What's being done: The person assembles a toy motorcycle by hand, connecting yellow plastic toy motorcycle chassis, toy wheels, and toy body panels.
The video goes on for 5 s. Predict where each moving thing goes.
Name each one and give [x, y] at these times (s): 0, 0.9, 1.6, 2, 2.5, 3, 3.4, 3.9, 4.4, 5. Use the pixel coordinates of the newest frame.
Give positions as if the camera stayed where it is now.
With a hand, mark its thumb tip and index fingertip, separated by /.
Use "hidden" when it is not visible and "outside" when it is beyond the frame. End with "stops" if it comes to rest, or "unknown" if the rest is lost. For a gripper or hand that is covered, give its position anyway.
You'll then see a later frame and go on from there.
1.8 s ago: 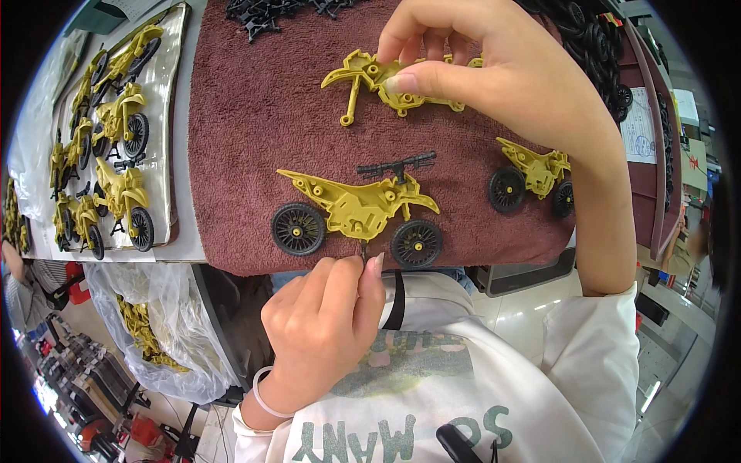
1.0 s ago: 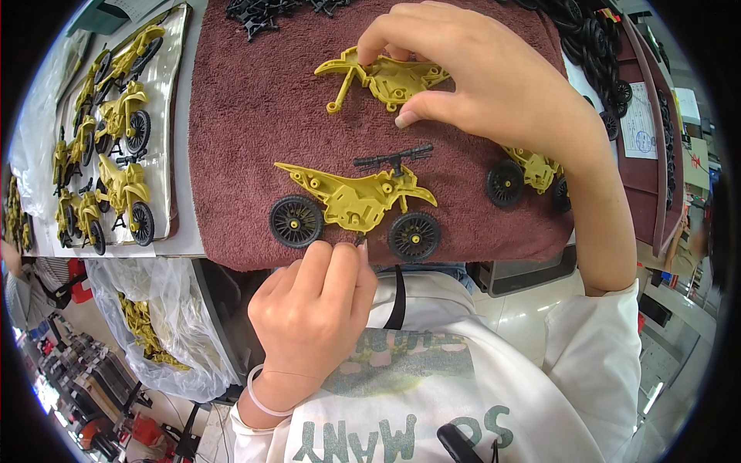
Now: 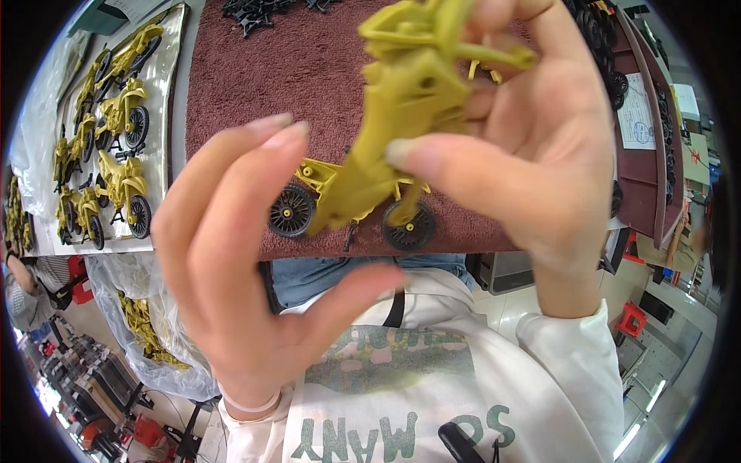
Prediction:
yellow motorcycle chassis with wheels and handlebar: [326, 181] [326, 181] [326, 181] [326, 181] [359, 194] [353, 186] [376, 175] stops
yellow motorcycle body panel: [405, 110] [363, 189] [377, 198] [290, 196] [241, 191] [216, 200] [308, 206] [374, 183] [367, 187] [458, 148]
small black kickstand: [350, 237] [350, 237] [350, 237] [350, 237] [350, 237] [350, 237] [350, 237] [350, 237] [350, 237] [361, 219]
left hand: [372, 233]/[284, 152] [336, 251]/[303, 173] [346, 243]/[326, 179] [331, 293]/[256, 177] [284, 260]/[209, 179] [271, 260]/[194, 188] [304, 271]/[242, 191] [298, 235]/[337, 148] [301, 230]/[348, 153] [349, 256]/[361, 238]
right hand: [355, 144]/[332, 71] [407, 148]/[401, 129] [416, 148]/[414, 130] [434, 133]/[436, 96] [408, 264]/[442, 194] [413, 227]/[417, 156] [414, 267]/[449, 129] [412, 202]/[405, 124] [389, 209]/[411, 151] [469, 173]/[497, 112]

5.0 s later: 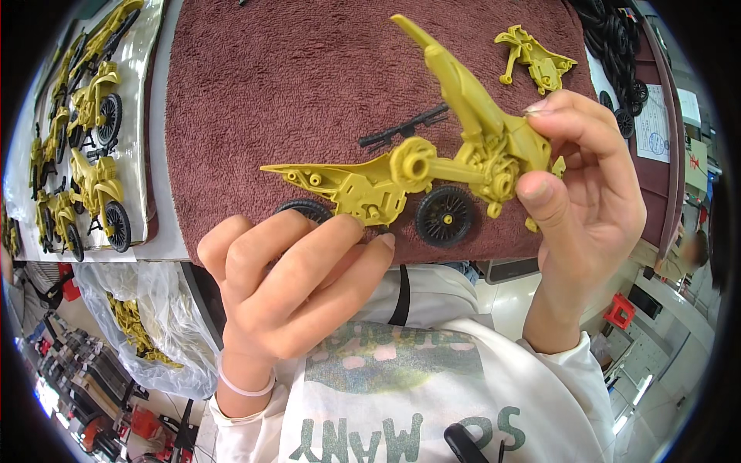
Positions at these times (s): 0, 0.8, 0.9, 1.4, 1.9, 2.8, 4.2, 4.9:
yellow motorcycle chassis with wheels and handlebar: [368, 194] [368, 194] [368, 194] [368, 194] [374, 199] [382, 205] [376, 290] [371, 317]
yellow motorcycle body panel: [492, 153] [372, 191] [367, 192] [371, 193] [374, 196] [380, 204] [380, 323] [379, 354]
small black kickstand: [377, 233] [391, 250] [391, 250] [391, 250] [389, 251] [386, 254] hidden hidden
left hand: [356, 265]/[372, 249] [346, 244]/[312, 152] [323, 229]/[314, 159] [338, 230]/[309, 170] [351, 242]/[325, 179] [355, 257]/[333, 194] [347, 388]/[299, 286] [345, 443]/[312, 319]
right hand: [507, 185]/[535, 114] [408, 209]/[429, 157] [403, 209]/[419, 159] [395, 211]/[438, 153] [401, 211]/[441, 149] [406, 202]/[448, 142] [423, 342]/[436, 262] [443, 358]/[436, 253]

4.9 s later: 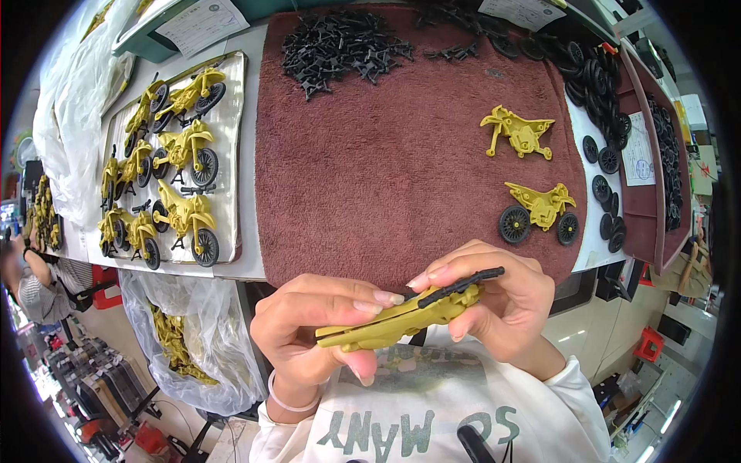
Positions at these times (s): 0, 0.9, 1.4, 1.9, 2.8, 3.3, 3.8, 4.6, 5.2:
yellow motorcycle chassis with wheels and handlebar: [394, 315] [395, 282] [389, 272] [387, 270] [388, 262] [393, 228] [394, 214] [396, 221] [390, 220]
yellow motorcycle body panel: [396, 329] [395, 294] [390, 284] [387, 282] [387, 277] [395, 237] [394, 217] [397, 222] [390, 218]
left hand: [371, 381]/[358, 307] [360, 315]/[366, 272] [342, 285]/[365, 253] [348, 285]/[357, 248] [389, 302]/[352, 238] [376, 241]/[359, 219] [383, 257]/[366, 195] [415, 263]/[369, 201] [436, 300]/[392, 274]
right hand: [436, 336]/[433, 273] [432, 315]/[442, 257] [431, 312]/[447, 255] [429, 305]/[444, 252] [442, 304]/[442, 230] [426, 230]/[432, 177] [416, 208]/[440, 152] [425, 214]/[446, 184] [416, 214]/[441, 186]

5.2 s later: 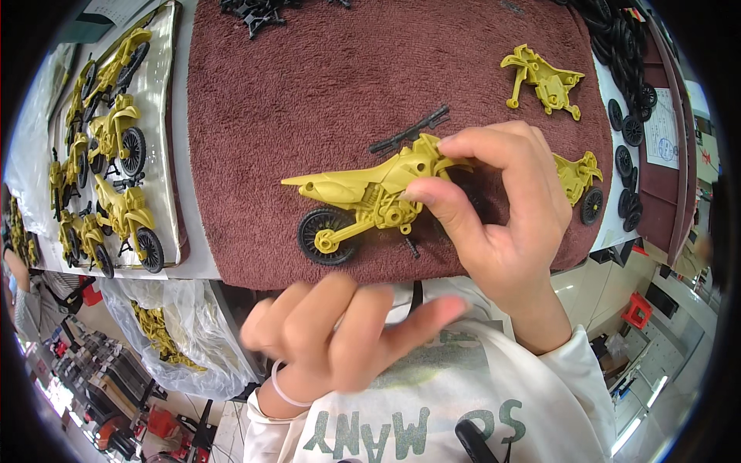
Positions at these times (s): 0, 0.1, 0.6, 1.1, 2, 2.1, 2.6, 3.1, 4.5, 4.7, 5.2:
yellow motorcycle chassis with wheels and handlebar: [377, 194] [381, 195] [376, 194] [375, 194] [385, 198] [386, 198] [385, 199] [385, 196] [393, 197] [398, 209] [404, 265]
yellow motorcycle body panel: [377, 192] [381, 193] [376, 192] [375, 192] [388, 195] [389, 196] [387, 197] [387, 194] [395, 203] [398, 216] [403, 284]
small black kickstand: [412, 248] [412, 248] [395, 240] [402, 244] [407, 248] [408, 247] [407, 245] [400, 249] hidden hidden hidden
left hand: [442, 305]/[382, 281] [428, 260]/[382, 242] [390, 250]/[379, 241] [399, 246]/[384, 248] [355, 234]/[355, 165] [358, 236]/[355, 167] [347, 237]/[342, 173] [347, 232]/[350, 174] [367, 234]/[360, 183] [374, 239]/[360, 194] [377, 310]/[332, 238]
right hand: [414, 185]/[451, 148] [414, 184]/[455, 146] [415, 185]/[452, 148] [413, 184]/[449, 148] [414, 204]/[457, 154] [412, 206]/[455, 156] [408, 213]/[452, 171] [415, 200]/[464, 186] [416, 203]/[446, 154] [417, 218]/[445, 164] [450, 298]/[481, 206]

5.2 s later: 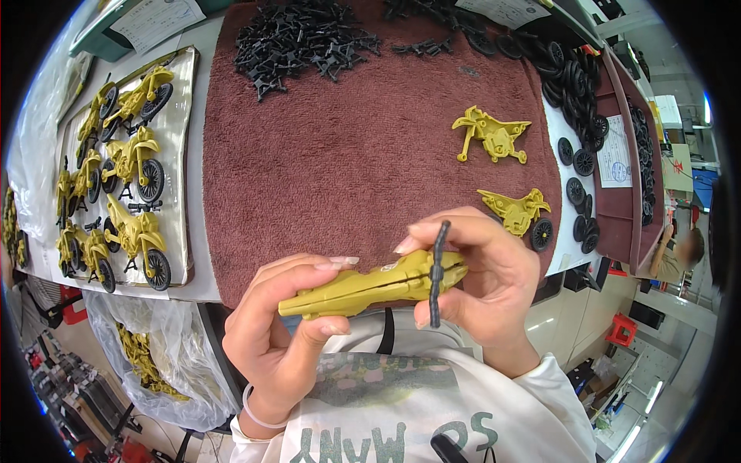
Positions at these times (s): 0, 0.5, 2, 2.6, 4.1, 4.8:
yellow motorcycle chassis with wheels and handlebar: [373, 284] [377, 295] [377, 307] [385, 295] [403, 310] [410, 300]
yellow motorcycle body panel: [373, 297] [377, 307] [377, 317] [380, 305] [401, 317] [410, 313]
small black kickstand: hidden hidden hidden hidden [343, 336] [344, 313]
left hand: [353, 317]/[318, 264] [362, 339]/[322, 286] [369, 338]/[328, 291] [373, 310]/[328, 249] [367, 322]/[348, 298] [364, 316]/[348, 295]
right hand: [411, 309]/[431, 237] [405, 327]/[426, 265] [416, 341]/[415, 272] [414, 332]/[403, 271] [376, 325]/[364, 292] [372, 333]/[375, 291]

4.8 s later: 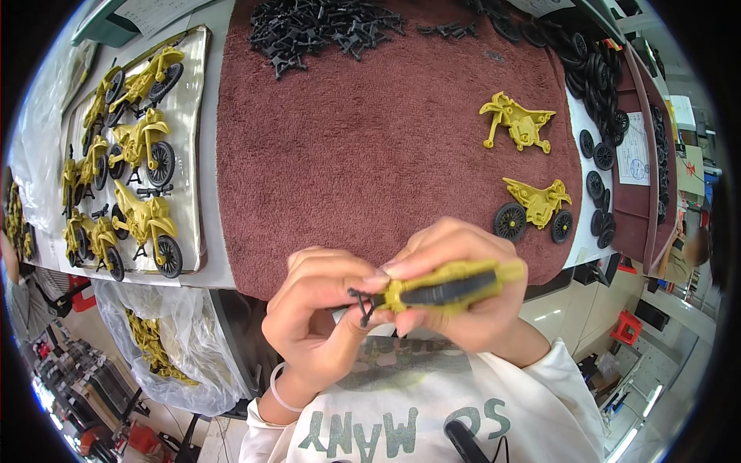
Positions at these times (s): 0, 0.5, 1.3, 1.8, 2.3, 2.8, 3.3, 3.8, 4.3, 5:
yellow motorcycle chassis with wheels and handlebar: [431, 292] [303, 269] [83, 138] [73, 129] stops
yellow motorcycle body panel: [431, 304] [309, 278] [83, 140] [73, 131] stops
yellow motorcycle chassis with two wheels: [537, 201] [537, 201] [537, 201] [537, 201] [536, 207] [475, 217] [450, 221] [450, 221] [436, 226] [435, 233]
small black kickstand: hidden hidden hidden hidden hidden [334, 34] [323, 75] [275, 251] [345, 259] [415, 265]
black toy handlebar: hidden hidden hidden hidden hidden hidden hidden [460, 88] [484, 224] [475, 237]
left hand: [385, 308]/[370, 286] [298, 297]/[263, 219] [67, 129]/[71, 122] [55, 126]/[60, 112] [351, 38]/[362, 18] [339, 30]/[328, 18] [314, 59]/[326, 65] [260, 236]/[250, 238] [391, 313]/[382, 306] [409, 266]/[394, 276]
right hand: [393, 326]/[399, 284] [425, 331]/[405, 177] [402, 248]/[385, 232] [402, 256]/[387, 241] [552, 208]/[562, 180] [479, 243]/[482, 196] [481, 71]/[482, 43] [474, 91]/[484, 76] [489, 227]/[488, 209] [486, 244]/[493, 227]

